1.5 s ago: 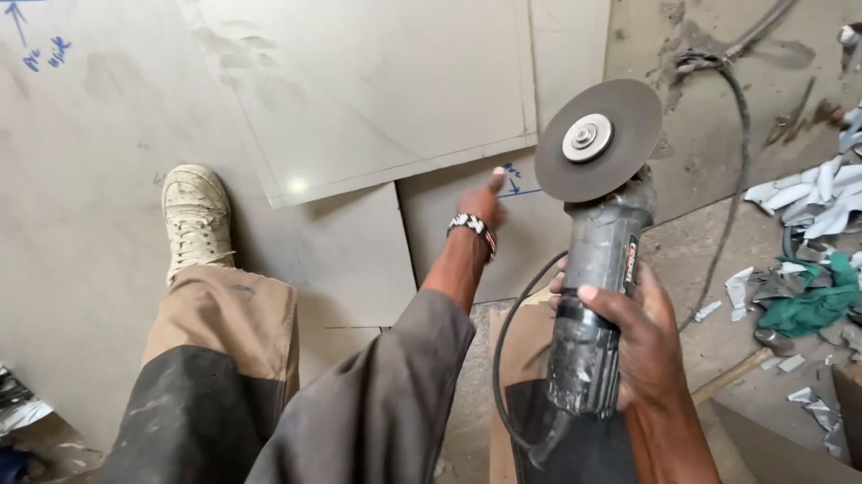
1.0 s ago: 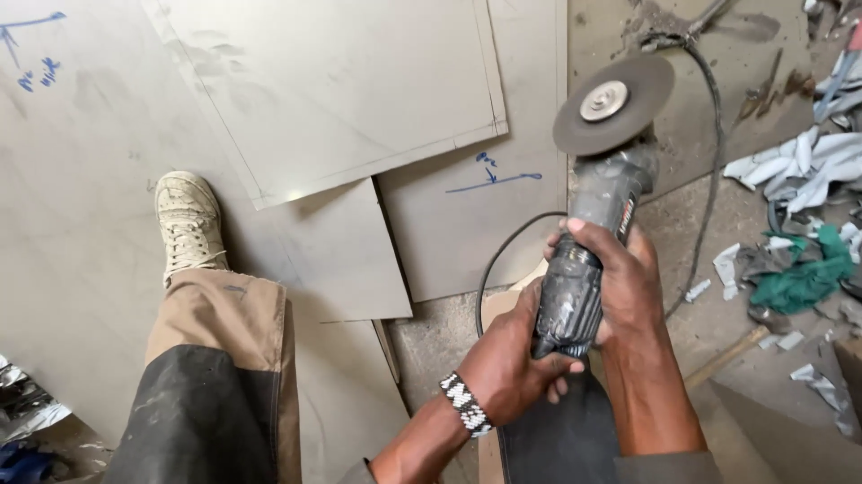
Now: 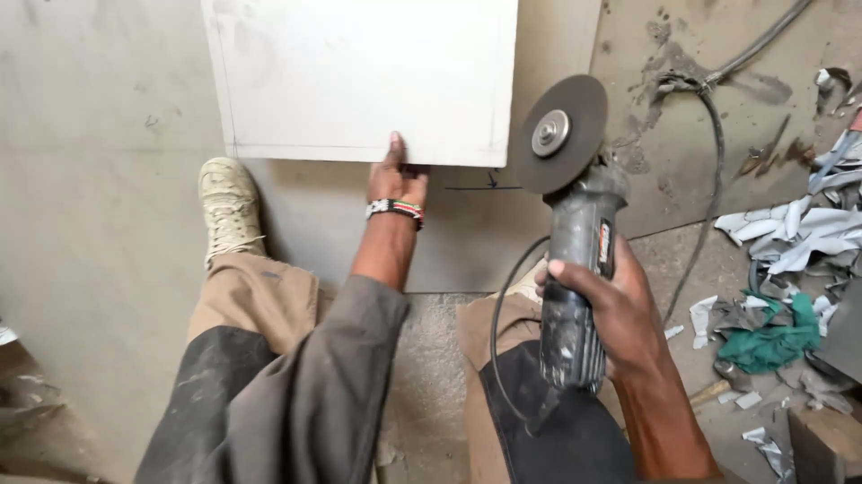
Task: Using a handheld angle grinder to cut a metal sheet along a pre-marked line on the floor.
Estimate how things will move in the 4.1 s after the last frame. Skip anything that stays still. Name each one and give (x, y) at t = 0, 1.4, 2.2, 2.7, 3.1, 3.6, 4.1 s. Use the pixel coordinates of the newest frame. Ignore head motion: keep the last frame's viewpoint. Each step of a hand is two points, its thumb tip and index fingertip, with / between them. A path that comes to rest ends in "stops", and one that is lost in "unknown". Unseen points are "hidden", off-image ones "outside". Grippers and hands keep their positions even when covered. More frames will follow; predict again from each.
angle grinder: (580, 242) (465, 294) (466, 293) (458, 288) (461, 280) stops
metal sheet with marked border lines: (364, 70) (213, 106) (225, 110) (225, 103) (227, 97) (233, 81) (228, 80)
left hand: (395, 135)/(392, 139) (356, 163)/(326, 181) (361, 164)/(326, 188) (360, 161)/(326, 191) (363, 163)/(329, 187) (366, 163)/(331, 183) (361, 159)/(325, 188)
right hand: (551, 269)/(570, 252) (427, 327)/(517, 268) (428, 323)/(520, 268) (415, 318)/(508, 262) (417, 308)/(515, 256) (421, 312)/(513, 257) (427, 313)/(513, 259)

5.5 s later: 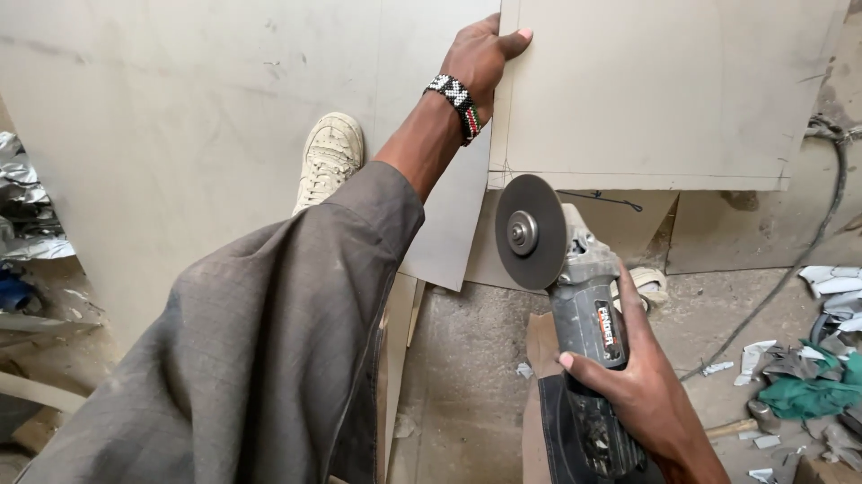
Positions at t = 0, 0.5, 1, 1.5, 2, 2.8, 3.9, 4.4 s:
angle grinder: (583, 305) (584, 300) (585, 301) (586, 296) (586, 293) (578, 297) (686, 295) (668, 301)
metal sheet with marked border lines: (660, 87) (656, 89) (655, 90) (661, 79) (663, 77) (666, 82) (464, 97) (432, 84)
left hand: (530, 34)/(536, 27) (532, 37)/(518, 10) (538, 35)/(511, 13) (541, 37)/(521, 22) (534, 49)/(504, 42) (535, 47)/(505, 38) (509, 177)/(517, 187) (520, 143)/(495, 136)
right hand: (562, 348)/(627, 251) (561, 338)/(629, 252) (560, 338)/(630, 252) (563, 340)/(631, 250) (557, 330)/(631, 248) (558, 333)/(626, 249) (659, 318)/(737, 269) (642, 326)/(730, 268)

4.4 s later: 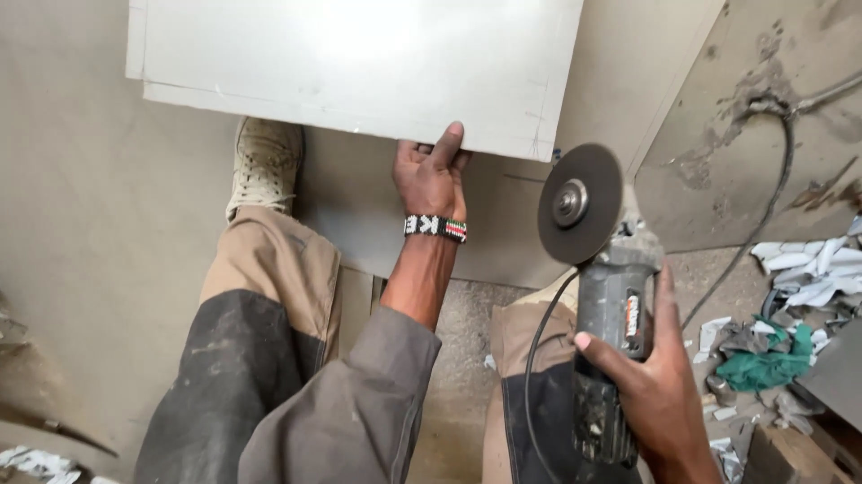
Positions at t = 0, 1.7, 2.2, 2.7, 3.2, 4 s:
metal sheet with marked border lines: (357, 60) (346, 55) (351, 51) (351, 50) (350, 49) (372, 43)
left hand: (459, 125)/(434, 119) (458, 127)/(430, 158) (459, 131)/(432, 162) (461, 132)/(434, 164) (463, 132)/(437, 166) (474, 129)/(447, 160)

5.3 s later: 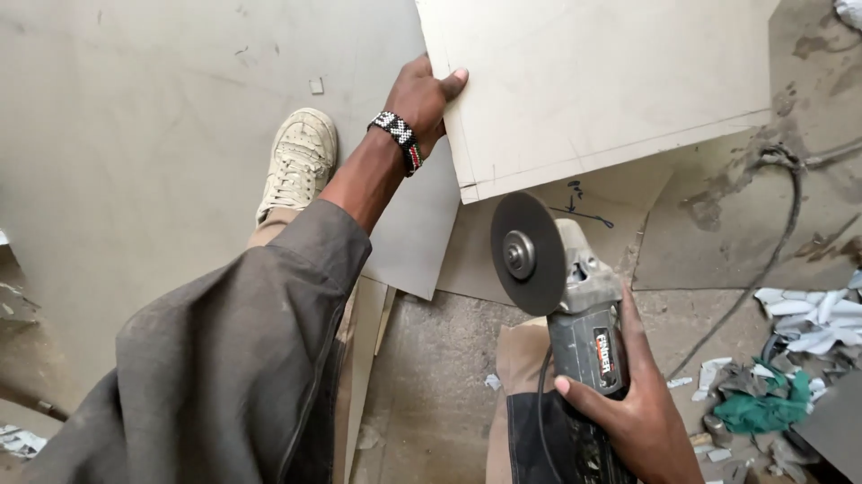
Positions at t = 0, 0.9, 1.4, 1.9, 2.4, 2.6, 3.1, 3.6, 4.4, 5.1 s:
angle grinder: (583, 331) (546, 285) (548, 286) (538, 291) (530, 282) (530, 281) (527, 277) (529, 279) (623, 285) (631, 302)
metal sheet with marked border lines: (599, 74) (596, 69) (600, 69) (598, 59) (595, 46) (593, 47) (597, 46) (596, 47) (431, 89) (423, 87)
left hand: (463, 76)/(471, 64) (450, 63)/(456, 60) (454, 64)/(448, 70) (452, 62)/(440, 71) (448, 62)/(435, 72) (447, 62)/(434, 72) (449, 62)/(436, 65) (453, 56)/(449, 57) (437, 217)/(471, 211) (524, 155)/(489, 180)
right hand: (557, 371)/(617, 274) (526, 327)/(586, 228) (525, 328)/(587, 231) (518, 328)/(574, 234) (512, 325)/(571, 228) (508, 321)/(572, 227) (506, 319)/(568, 222) (510, 322)/(568, 224) (598, 317)/(671, 255) (605, 333)/(681, 270)

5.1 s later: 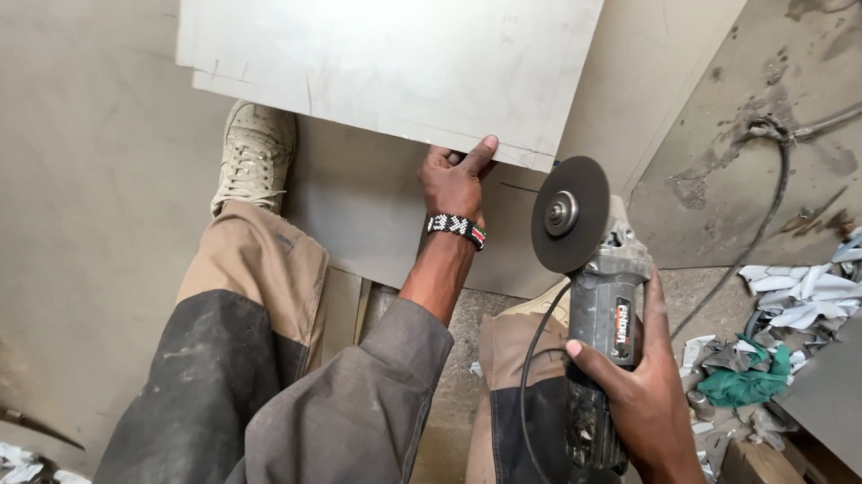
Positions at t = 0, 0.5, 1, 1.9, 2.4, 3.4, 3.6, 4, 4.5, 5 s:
angle grinder: (605, 300) (591, 290) (584, 290) (575, 280) (576, 277) (577, 273) (578, 275) (630, 282) (597, 323) (498, 265)
metal sheet with marked border lines: (387, 65) (379, 63) (381, 66) (376, 50) (378, 46) (376, 40) (380, 40) (342, 19) (567, 18) (544, 9)
left hand: (494, 139)/(457, 167) (502, 138)/(461, 172) (502, 139)/(461, 172) (501, 138)/(466, 170) (501, 139)/(470, 167) (503, 136)/(467, 169) (505, 134)/(467, 168) (483, 131)/(451, 154) (426, 92)/(432, 71) (366, 16)/(369, 19)
right hand: (575, 337)/(659, 264) (561, 322)/(646, 249) (552, 323)/(639, 252) (540, 309)/(632, 245) (543, 305)/(629, 243) (540, 302)/(630, 240) (545, 304)/(632, 242) (599, 319)/(701, 249) (572, 356)/(643, 260) (476, 321)/(545, 200)

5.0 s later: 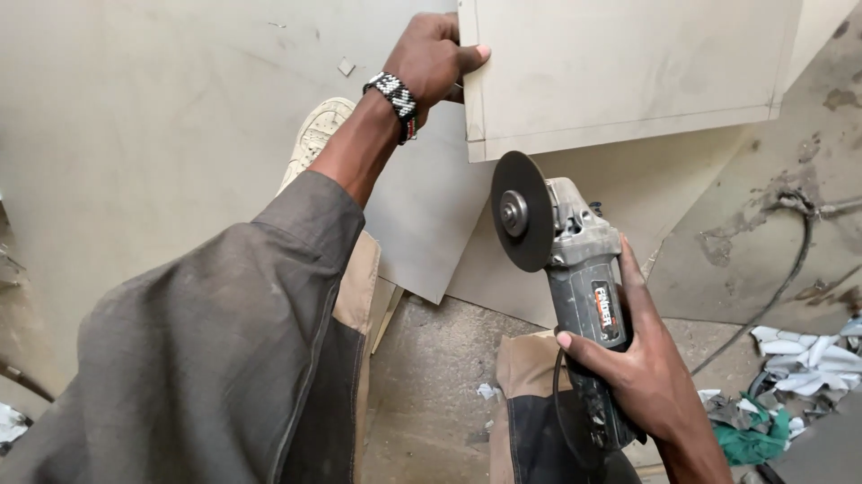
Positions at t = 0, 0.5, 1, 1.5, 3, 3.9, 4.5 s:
angle grinder: (582, 285) (567, 267) (568, 266) (566, 266) (551, 262) (554, 255) (550, 251)
metal sheet with marked border lines: (624, 65) (615, 61) (616, 61) (616, 62) (614, 45) stops
left hand: (486, 51)/(489, 54) (484, 51)/(482, 59) (483, 52)/(481, 59) (483, 51)/(481, 61) (483, 47)/(463, 54) (484, 52)/(449, 58) (483, 56)/(460, 65)
right hand: (562, 331)/(627, 233) (547, 311)/(610, 215) (547, 310)/(611, 214) (544, 310)/(612, 215) (526, 305)/(599, 214) (529, 299)/(601, 208) (528, 297)/(597, 203)

